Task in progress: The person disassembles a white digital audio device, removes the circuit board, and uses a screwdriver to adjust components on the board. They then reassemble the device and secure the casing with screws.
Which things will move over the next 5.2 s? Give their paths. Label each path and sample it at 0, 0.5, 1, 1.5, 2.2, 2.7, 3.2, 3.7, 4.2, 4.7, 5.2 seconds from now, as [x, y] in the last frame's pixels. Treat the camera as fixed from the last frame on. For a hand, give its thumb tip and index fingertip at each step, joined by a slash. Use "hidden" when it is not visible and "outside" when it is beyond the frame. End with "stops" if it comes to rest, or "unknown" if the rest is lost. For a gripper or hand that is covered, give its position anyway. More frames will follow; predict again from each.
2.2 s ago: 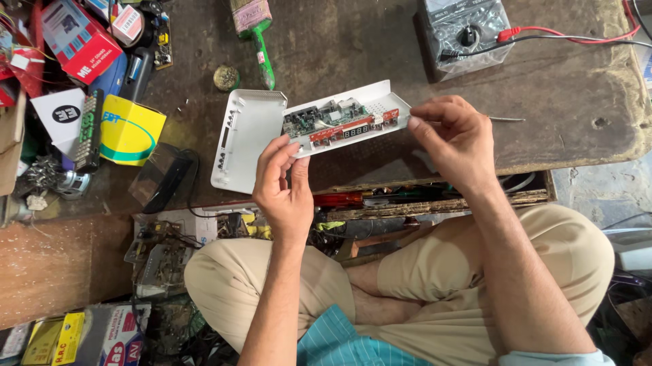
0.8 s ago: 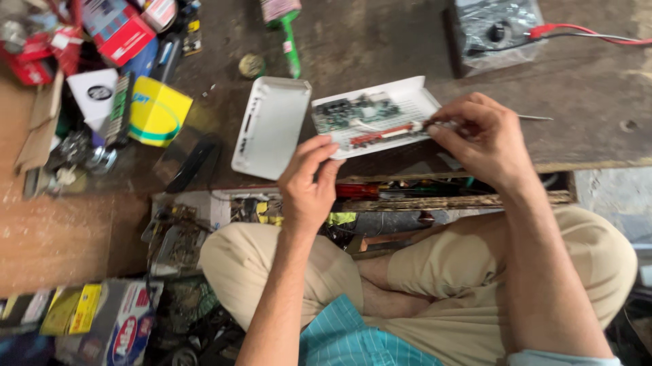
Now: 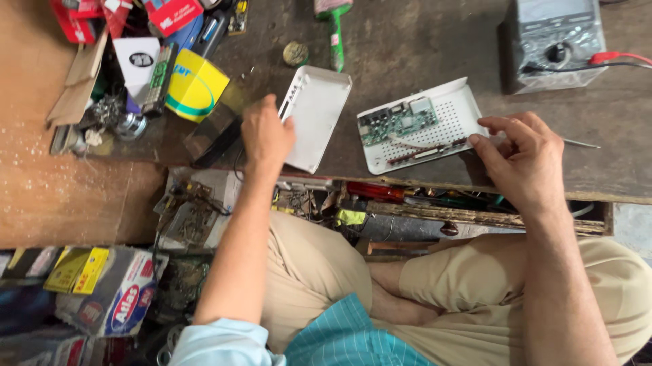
white perforated device base with circuit board: [420, 127] [436, 155] stops
white device cover printed SOLID: [314, 117] [301, 105] [365, 57] [422, 113] [422, 119] [411, 108] [416, 102] [409, 108] [390, 115] [377, 128] [385, 130]
left hand: [291, 120]/[277, 105] [276, 96]/[271, 98] [341, 87]/[328, 80] [416, 149]/[410, 149] [384, 160]/[356, 131] [373, 157]/[362, 128] [359, 140]/[351, 119] [345, 149]/[336, 130] [334, 165]/[323, 152] [328, 175]/[315, 163] [338, 177]/[327, 163]
right hand: [475, 139]/[481, 121] [490, 126]/[496, 115] [500, 121]/[501, 114] [497, 123]/[501, 113] [492, 131]/[490, 112] [476, 139]/[482, 102] [478, 135]/[487, 94] [475, 143]/[481, 100] [474, 148]/[476, 114] [464, 159]/[461, 126] [465, 161]/[463, 126]

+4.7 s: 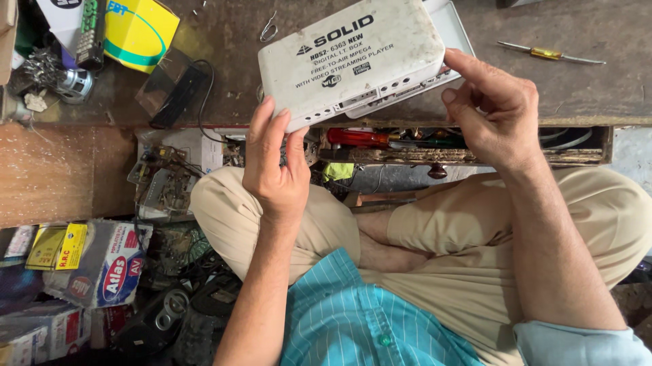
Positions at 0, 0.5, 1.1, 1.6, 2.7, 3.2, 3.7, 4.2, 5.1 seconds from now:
white perforated device base with circuit board: [433, 66] [433, 66] [433, 66] [433, 66] [433, 66] [417, 85] hidden hidden [461, 21]
white device cover printed SOLID: [351, 61] [360, 62] [385, 48] [395, 48] [396, 61] [403, 62] [400, 46] [408, 49] [382, 42]
left hand: [300, 126]/[283, 113] [312, 127]/[297, 112] [332, 112]/[323, 92] [330, 116]/[333, 96] [342, 129]/[352, 111] [374, 140]/[336, 46] [367, 105]/[342, 36] [383, 109]/[353, 49] [371, 96]/[387, 49]
right hand: [452, 97]/[449, 57] [452, 100]/[450, 57] [475, 81]/[484, 36] [484, 80]/[493, 39] [477, 87]/[473, 47] [456, 93]/[478, 43] [455, 85]/[489, 32] [429, 94]/[448, 34] [392, 123]/[412, 50]

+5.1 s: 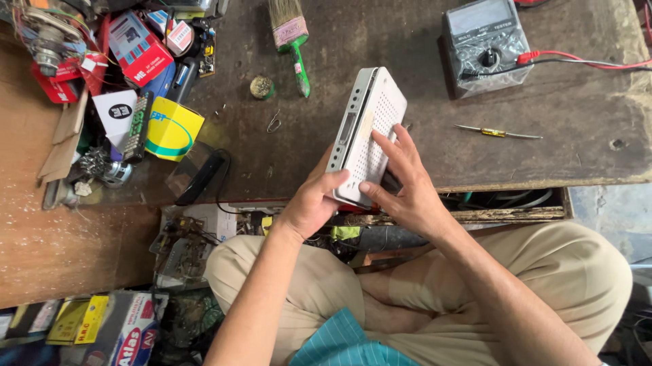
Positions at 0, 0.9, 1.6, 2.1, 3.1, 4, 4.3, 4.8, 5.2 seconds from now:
white perforated device base with circuit board: [379, 139] [331, 153] [334, 154] [339, 154] [338, 155] [333, 157] [337, 155] [329, 147] [361, 164]
white device cover printed SOLID: [350, 130] [327, 163] [327, 165] [336, 164] [339, 164] [327, 170] [333, 166] [315, 160] [363, 144]
left hand: [343, 172]/[356, 134] [298, 184]/[340, 136] [305, 181]/[347, 136] [311, 180]/[366, 140] [313, 179]/[372, 139] [310, 182]/[365, 138] [315, 172]/[377, 139] [319, 169]/[343, 134] [329, 175]/[306, 140]
right hand: [365, 189]/[375, 135] [342, 204]/[363, 144] [340, 191]/[364, 135] [339, 199]/[361, 142] [334, 206]/[350, 139] [332, 205]/[350, 143] [332, 201]/[351, 138] [356, 175]/[378, 141] [413, 158]/[415, 122]

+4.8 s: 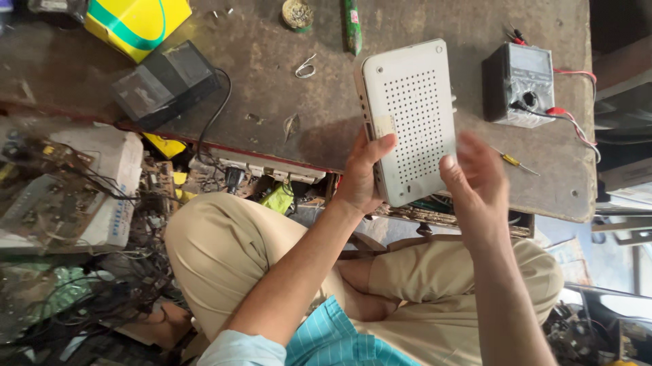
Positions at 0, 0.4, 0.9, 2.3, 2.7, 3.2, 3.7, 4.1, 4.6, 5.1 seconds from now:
white perforated device base with circuit board: [412, 122] [433, 151] [444, 154] [430, 135] [436, 112] [443, 113] [461, 124] [450, 123] [480, 135] [487, 142]
white device cover printed SOLID: [366, 127] [435, 132] [446, 143] [442, 95] [421, 153] [435, 134] [454, 138] [445, 134] [475, 145] [483, 151]
left hand: [387, 140]/[401, 113] [404, 150]/[399, 105] [459, 170]/[474, 125] [449, 122]/[424, 80] [439, 111]/[409, 85] [453, 145]/[453, 59] [461, 156]/[472, 106] [461, 147]/[467, 109] [490, 174]/[504, 129] [487, 173]/[500, 140]
right hand: [433, 160]/[447, 135] [455, 161]/[472, 132] [440, 157]/[457, 127] [442, 150]/[435, 127] [450, 145]/[460, 110] [445, 154]/[473, 131] [442, 156]/[468, 136] [428, 155]/[452, 133] [442, 165]/[480, 146] [455, 167]/[502, 156]

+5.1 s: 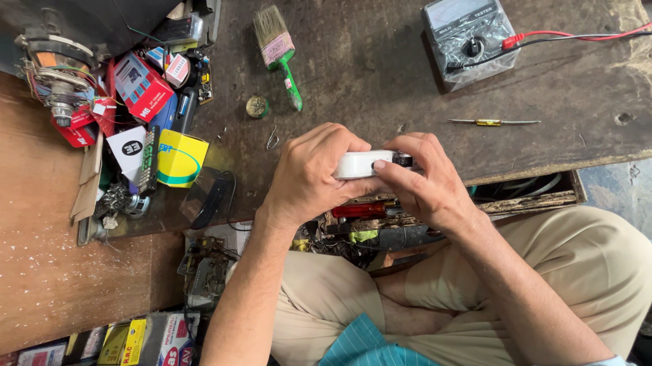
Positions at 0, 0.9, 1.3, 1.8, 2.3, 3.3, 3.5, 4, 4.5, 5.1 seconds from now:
white perforated device base with circuit board: [369, 154] [371, 154] [365, 154] [372, 157] [379, 160] [380, 165] [380, 163] [367, 148] [363, 129] [364, 146]
white device cover printed SOLID: [369, 164] [371, 165] [368, 165] [380, 135] [377, 149] [377, 142] [377, 148] [360, 108] hidden hidden
left hand: [386, 181]/[358, 155] [388, 186]/[360, 155] [381, 192]/[352, 157] [388, 209]/[359, 154] [335, 178]/[319, 146] [354, 178]/[327, 147] [358, 181]/[330, 152] [333, 148]/[312, 124] [330, 150]/[318, 116] [328, 163]/[329, 150]
right hand: [383, 178]/[379, 163] [383, 180]/[386, 162] [381, 182]/[392, 152] [403, 160]/[429, 109] [421, 154]/[459, 90] [410, 147]/[430, 118] [403, 151]/[429, 115] [409, 147]/[424, 113] [428, 127]/[410, 114] [426, 149]/[418, 130]

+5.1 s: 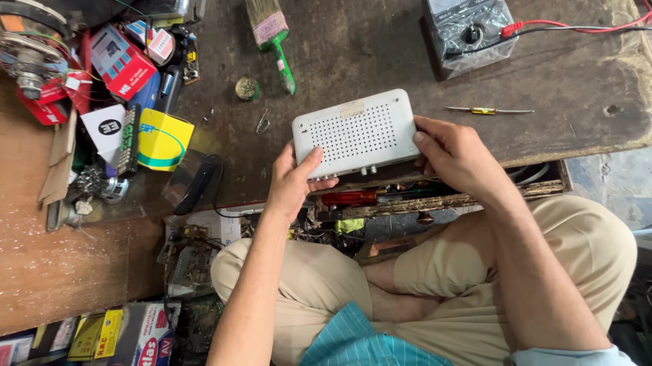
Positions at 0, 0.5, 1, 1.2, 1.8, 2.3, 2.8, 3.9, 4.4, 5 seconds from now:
thin yellow-handled screwdriver: [484, 111] [484, 111] [484, 111] [484, 111] [484, 131] [484, 118] [479, 123] [417, 75] [437, 82] [464, 71]
small metal screw: [212, 112] [212, 112] [212, 112] [212, 112] [212, 112] hidden hidden [374, 101] [382, 101] [385, 101]
left hand: [318, 149]/[319, 137] [327, 150]/[300, 152] [317, 159]/[311, 157] [317, 159]/[310, 158] [236, 141]/[233, 141] [210, 115]/[205, 113] [220, 114]/[211, 113] [374, 102]/[377, 93] [382, 110]/[385, 96] [383, 104]/[383, 99]
right hand: [416, 135]/[408, 118] [416, 142]/[412, 123] [422, 145]/[419, 140] [418, 146]/[418, 139] [487, 130]/[493, 122] [493, 129]/[496, 126] [488, 126]/[490, 123] [432, 83]/[434, 68] [443, 84]/[457, 67] [451, 77]/[460, 64]

